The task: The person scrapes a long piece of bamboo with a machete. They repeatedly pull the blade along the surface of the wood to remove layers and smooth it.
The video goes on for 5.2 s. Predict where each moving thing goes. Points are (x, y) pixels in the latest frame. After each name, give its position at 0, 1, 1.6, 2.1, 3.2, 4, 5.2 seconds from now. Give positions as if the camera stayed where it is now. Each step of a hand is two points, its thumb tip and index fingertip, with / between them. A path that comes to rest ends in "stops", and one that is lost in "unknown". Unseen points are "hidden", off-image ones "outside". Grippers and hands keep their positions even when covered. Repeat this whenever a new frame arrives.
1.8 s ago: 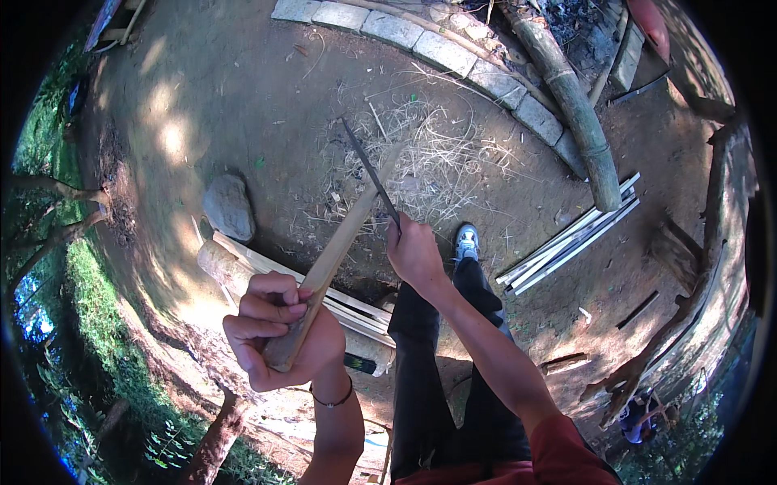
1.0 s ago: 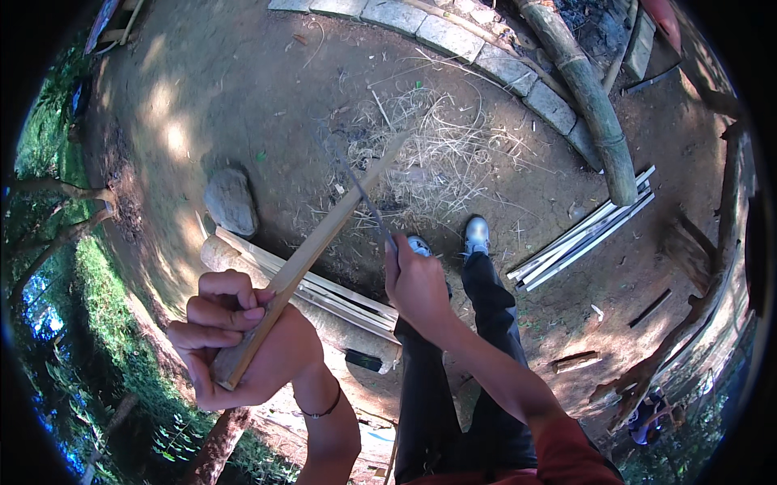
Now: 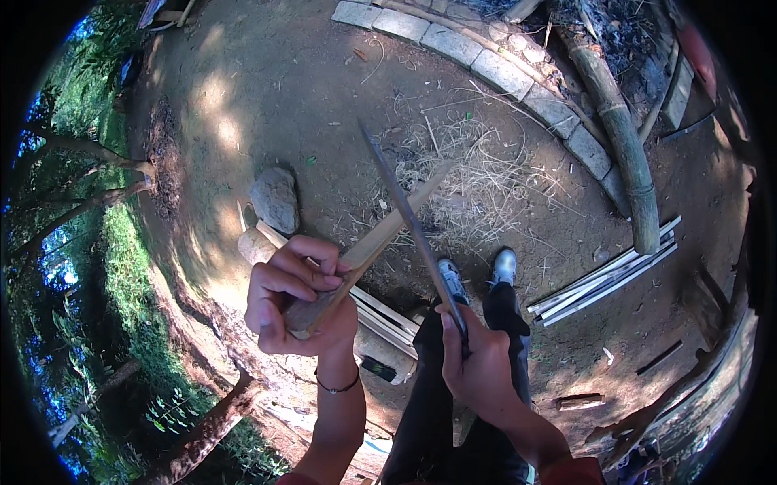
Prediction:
machete: (415, 230) (358, 266) (383, 242) (388, 228) (413, 213) (334, 238) (416, 202)
long bamboo strip with dark back: (379, 236) (380, 248) (370, 247) (338, 236) (369, 220) (346, 223) (365, 226)
left hand: (252, 321)/(300, 296) (264, 332)/(299, 318) (255, 345)/(287, 329) (224, 305)/(254, 298) (229, 311)/(254, 304) (218, 303)/(249, 296) (224, 314)/(247, 309)
right hand: (442, 321)/(444, 307) (396, 342)/(408, 330) (410, 298)/(418, 295) (398, 292)/(403, 291) (425, 270)/(428, 272) (368, 301)/(380, 306) (426, 246)/(433, 256)

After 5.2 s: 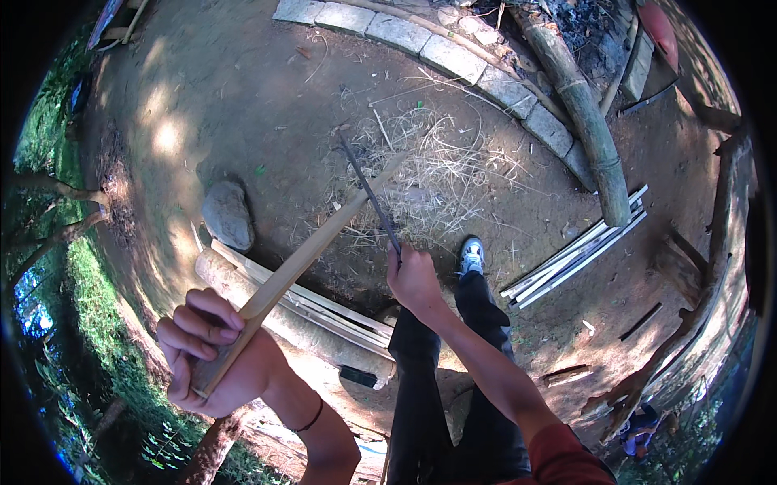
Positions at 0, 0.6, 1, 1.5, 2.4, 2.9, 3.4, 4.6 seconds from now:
machete: (374, 202) (381, 219) (464, 211) (539, 281) (411, 343) (459, 351) (460, 393) (456, 327)
long bamboo strip with dark back: (318, 242) (317, 249) (309, 261) (314, 306) (373, 354) (401, 256) (365, 250) (343, 310)
left hand: (175, 372)/(200, 360) (195, 388)/(212, 378) (200, 383)/(209, 349) (257, 394)/(263, 349) outside/(381, 444) (317, 370)/(337, 326) outside (329, 347)/(338, 345)
right hand: (391, 249)/(399, 258) (398, 253)/(404, 255) (469, 235)/(474, 234) (535, 291)/(536, 302) (404, 377)/(419, 381) (442, 418)/(462, 423) (474, 437)/(497, 437) (527, 387)/(538, 373)

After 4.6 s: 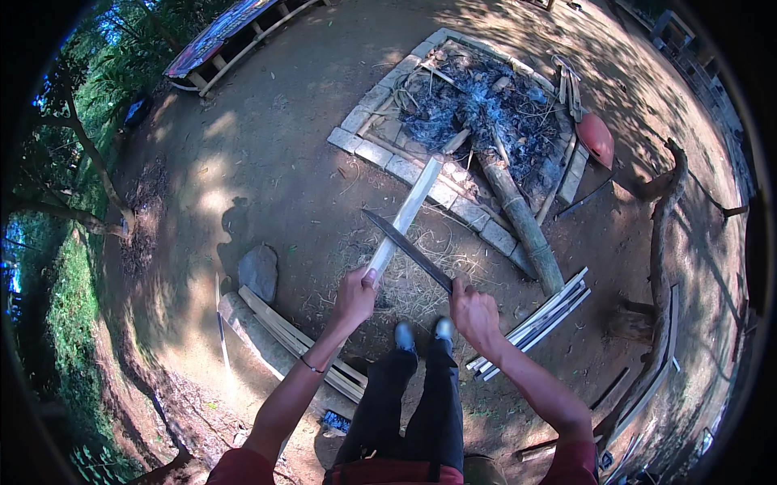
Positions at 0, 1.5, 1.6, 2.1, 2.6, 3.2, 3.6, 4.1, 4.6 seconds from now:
machete: (422, 261) (473, 334) (467, 343) (505, 324) (547, 344) (525, 366) (520, 386) (530, 396) (530, 379)
long bamboo strip with dark back: (381, 257) (355, 317) (346, 309) (365, 186) (467, 230) (496, 283) (514, 335) (528, 365) (538, 320)
left hand: (372, 271)/(372, 283) (371, 324)/(370, 336) (371, 315)/(372, 326) (448, 205)/(451, 213) (541, 224)/(538, 230) (566, 263)/(554, 267) (487, 286)/(475, 288) (371, 322)/(370, 322) (383, 336)/(379, 335)
right hand: (459, 297)/(463, 291) (469, 344)/(469, 353) (461, 353)/(460, 364) (484, 338)/(481, 346) (519, 357)/(522, 359) (510, 391)/(506, 394) (503, 405)/(499, 417) (515, 399)/(509, 408) (520, 380)/(515, 387)

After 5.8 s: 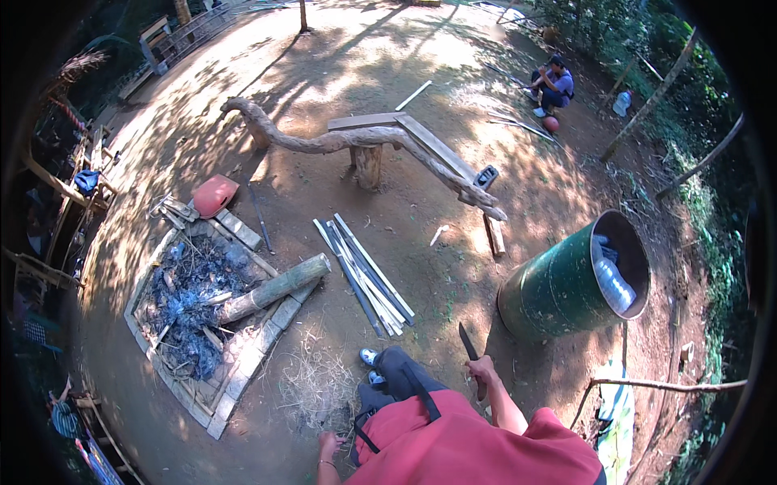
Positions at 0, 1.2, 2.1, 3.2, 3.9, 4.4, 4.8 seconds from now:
machete: (471, 353) (564, 257) (587, 173) (566, 137) (509, 96) (483, 88) (481, 93)
left hand: (332, 430)/(335, 434) (439, 285)/(437, 289) (465, 246)/(466, 253) (531, 213)/(533, 223) (475, 136)/(476, 143) (430, 100)/(426, 105) (410, 101)/(402, 103)
right hand: (467, 364)/(471, 371) (562, 264)/(560, 268) (586, 173)/(581, 177) (566, 139)/(567, 142) (510, 97)/(511, 100) (483, 88)/(485, 91) (483, 91)/(486, 94)

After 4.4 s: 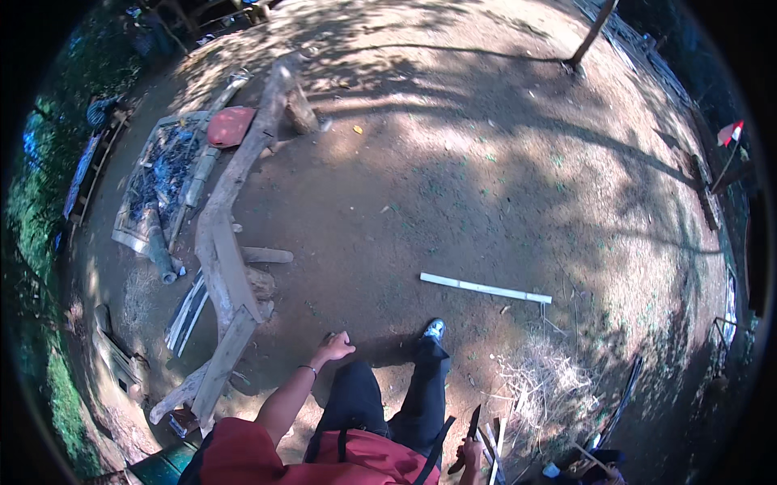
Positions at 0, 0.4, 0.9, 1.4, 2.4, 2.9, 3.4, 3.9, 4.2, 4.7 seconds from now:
machete: (471, 436) (474, 426) (460, 437) (495, 417) (384, 431) (327, 429) (206, 435) (146, 446) (133, 431) (109, 374)
long pale bamboo strip: (486, 289) (486, 289) (483, 290) (458, 286) (199, 463) outside (142, 478) (109, 464) (94, 447) (93, 401)
left hand: (352, 352)/(343, 344) (418, 295)/(413, 281) (423, 290)/(424, 283) (386, 335)/(375, 332) outside outside outside outside outside (107, 444)/(110, 449)
right hand: (468, 438)/(463, 442) (470, 434)/(465, 439) (457, 444)/(452, 448) (491, 423)/(486, 428) (420, 410)/(425, 417) (325, 431)/(331, 437) (211, 443)/(216, 442) (151, 453)/(154, 450) (135, 436)/(139, 435) (110, 380)/(116, 380)

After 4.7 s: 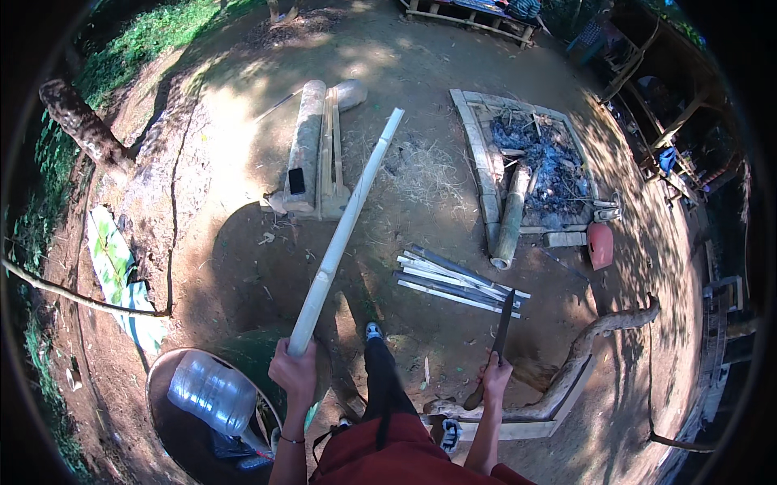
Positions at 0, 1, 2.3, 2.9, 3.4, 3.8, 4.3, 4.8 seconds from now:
machete: (499, 343) (454, 254) (457, 204) (417, 124) (400, 101) (385, 101) (389, 110) (405, 124)
long pale bamboo strip: (346, 226) (366, 169) (412, 103) (415, 83) (419, 84) (413, 88) stops
left hand: (309, 341)/(294, 345) (335, 199)/(324, 199) (400, 91)/(395, 91) (401, 66)/(401, 71) (405, 75)/(401, 74) (396, 76)/(390, 75) (397, 81)/(392, 79) (400, 82)/(396, 79)
right hand: (494, 352)/(486, 350) (452, 266)/(446, 272) (454, 204)/(449, 213) (416, 129)/(413, 135) (402, 110)/(402, 112) (390, 113)/(391, 116) (391, 122)/(393, 124) (405, 125)/(405, 131)

